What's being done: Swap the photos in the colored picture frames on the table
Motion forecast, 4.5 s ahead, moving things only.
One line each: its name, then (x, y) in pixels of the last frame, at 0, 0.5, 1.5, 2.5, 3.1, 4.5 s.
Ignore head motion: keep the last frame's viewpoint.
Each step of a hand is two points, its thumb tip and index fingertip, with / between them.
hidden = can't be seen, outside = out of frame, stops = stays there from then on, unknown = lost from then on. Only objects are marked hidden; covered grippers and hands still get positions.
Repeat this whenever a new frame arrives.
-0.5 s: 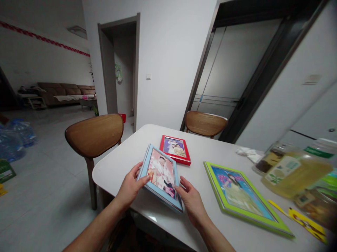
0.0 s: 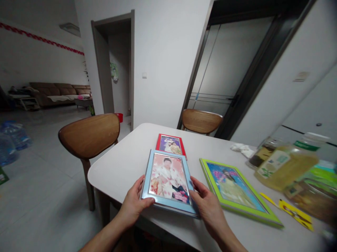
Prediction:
light blue picture frame: (168, 180) (237, 182) (238, 188) stops
red picture frame: (171, 145) (171, 145) (172, 146) (158, 148) (167, 184) (171, 190)
left hand: (156, 199)/(149, 175) (235, 205)/(223, 181) (165, 164)/(164, 151) (157, 160)/(157, 146) (151, 183)/(149, 170) (152, 185)/(154, 169)
right hand: (189, 188)/(191, 176) (265, 193)/(258, 182) (183, 155)/(183, 152) (176, 163)/(174, 159) (181, 182)/(183, 172) (170, 179)/(168, 175)

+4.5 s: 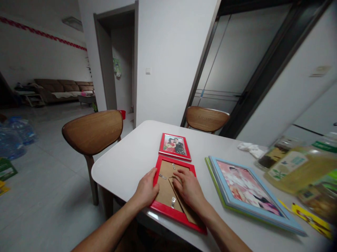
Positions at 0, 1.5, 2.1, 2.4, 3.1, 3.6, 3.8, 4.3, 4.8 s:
red picture frame: (176, 190) (176, 189) (177, 188) (177, 191) (180, 191) (179, 190) (184, 188) (185, 190) (186, 191)
brown backing board with stand: (175, 189) (176, 188) (175, 187) (171, 180) (134, 176) stops
purple wedding photo with cream back: hidden hidden hidden hidden (179, 189) (178, 179) (163, 173) (157, 179) (158, 179)
left hand: (157, 184)/(158, 168) (157, 184)/(159, 168) (160, 184)/(159, 169) (159, 174)/(160, 174) (125, 167)/(124, 164) (192, 206)/(198, 186) (162, 179)/(167, 165) (141, 184)/(143, 177) (148, 200)/(155, 184)
right hand: (175, 178)/(173, 174) (174, 204)/(168, 201) (180, 190)/(177, 178) (176, 184)/(174, 173) (197, 187)/(199, 174) (195, 177)/(203, 167) (198, 179)/(203, 169) (202, 185)/(202, 176) (200, 185)/(200, 179)

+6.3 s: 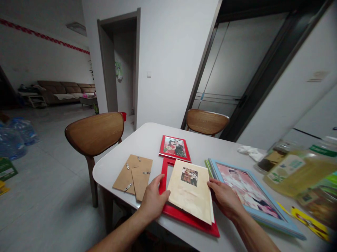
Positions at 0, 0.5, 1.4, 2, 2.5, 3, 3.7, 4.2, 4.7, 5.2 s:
red picture frame: (183, 191) (183, 191) (183, 191) (183, 191) (183, 191) (178, 184) stops
brown backing board with stand: (135, 176) (135, 176) (135, 177) (149, 174) (183, 187) (178, 183) stops
left hand: (168, 192)/(165, 175) (172, 207)/(172, 188) (132, 193)/(128, 177) (140, 198)/(142, 180) (176, 210)/(175, 197) (175, 220)/(174, 197) (170, 214)/(169, 201) (170, 213)/(169, 193) (169, 214)/(165, 203) (169, 213)/(166, 202)
right hand: (204, 184)/(199, 177) (198, 180)/(196, 185) (148, 188)/(151, 177) (161, 190)/(160, 176) (196, 207)/(196, 196) (189, 204)/(184, 193) (189, 191)/(184, 183) (188, 183)/(187, 182) (167, 179)/(162, 176) (167, 178)/(161, 175)

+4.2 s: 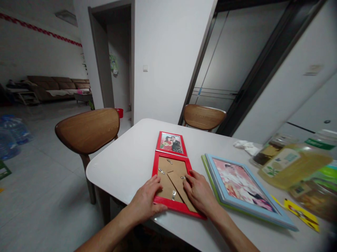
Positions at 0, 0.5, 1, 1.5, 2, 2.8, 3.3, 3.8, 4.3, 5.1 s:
red picture frame: (174, 181) (173, 181) (173, 180) (174, 182) (175, 184) (199, 161) (246, 180) (237, 176) (243, 181) (243, 181)
red picture frame: (171, 143) (171, 143) (171, 143) (171, 143) (171, 143) (171, 143) (171, 143) (172, 143) (173, 164) (167, 160)
purple wedding photo with cream back: hidden hidden hidden hidden hidden (201, 161) (246, 179) (235, 175) (243, 181) (243, 181)
photo of couple in red dress and dark suit: (171, 143) (171, 143) (171, 143) (171, 143) (171, 143) (171, 143) (171, 143) (172, 142) (173, 164) hidden
left hand: (166, 211)/(164, 190) (164, 211)/(161, 200) (164, 211)/(162, 200) (163, 212)/(161, 198) (169, 216)/(167, 199) (205, 188)/(186, 157) (245, 198)/(226, 170) (195, 164)/(186, 151) (184, 201)/(177, 179) (170, 185)/(164, 172)
right hand: (185, 180)/(183, 178) (163, 176)/(158, 173) (163, 175)/(157, 172) (170, 158)/(172, 161) (184, 168)/(185, 164) (212, 173)/(211, 161) (270, 185)/(265, 178) (244, 173)/(239, 164) (188, 176)/(187, 168) (182, 177)/(180, 166)

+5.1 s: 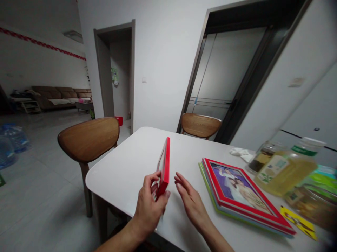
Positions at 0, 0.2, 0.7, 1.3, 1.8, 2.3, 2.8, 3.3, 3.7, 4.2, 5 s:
red picture frame: (164, 167) (158, 171) (164, 177) (167, 181) stops
brown backing board with stand: hidden (158, 172) (161, 176) (165, 179) (164, 179) (163, 177) (163, 177) (161, 178) (161, 179) (161, 178) (138, 175)
left hand: (167, 191)/(161, 178) (155, 187)/(146, 165) (155, 197)/(149, 175) (161, 207)/(158, 185) (159, 206)/(155, 195) (159, 206)/(155, 195) (159, 205)/(155, 195) (159, 206)/(155, 196) (159, 207)/(155, 196) (160, 205)/(157, 190) (128, 172)/(128, 167)
right hand: (179, 183)/(177, 172) (163, 191)/(164, 178) (170, 194)/(167, 186) (179, 177)/(176, 176) (179, 174)/(177, 173) (165, 191)/(161, 191) (157, 174)/(155, 173) (160, 166)/(160, 166) (162, 166)/(160, 164) (169, 185)/(169, 177) (176, 180)/(177, 174)

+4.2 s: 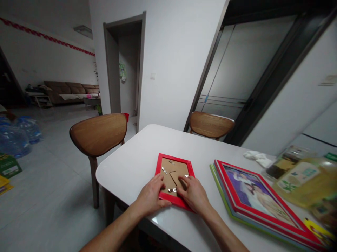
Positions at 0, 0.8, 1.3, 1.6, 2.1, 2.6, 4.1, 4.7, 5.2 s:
red picture frame: (175, 180) (177, 182) (179, 182) (181, 184) (183, 183) (184, 187) stops
brown backing board with stand: (175, 178) (150, 174) (141, 173) (143, 175) (138, 175) stops
photo of couple in red dress and dark suit: hidden (178, 181) (178, 181) (181, 183) (181, 177) (157, 176) (169, 166) (184, 183) (182, 185)
left hand: (171, 205)/(167, 190) (137, 169)/(138, 164) (129, 169)/(127, 162) (140, 176)/(139, 164) (187, 197)/(191, 180) (146, 183)/(144, 171) (161, 175)/(161, 166) (163, 192)/(162, 177) (168, 200)/(167, 182)
right hand: (179, 186)/(179, 178) (188, 181)/(188, 175) (198, 187)/(197, 177) (199, 185)/(203, 175) (197, 181)/(203, 168) (202, 188)/(203, 180) (185, 175)/(183, 169) (196, 179)/(190, 172) (191, 176)/(189, 174)

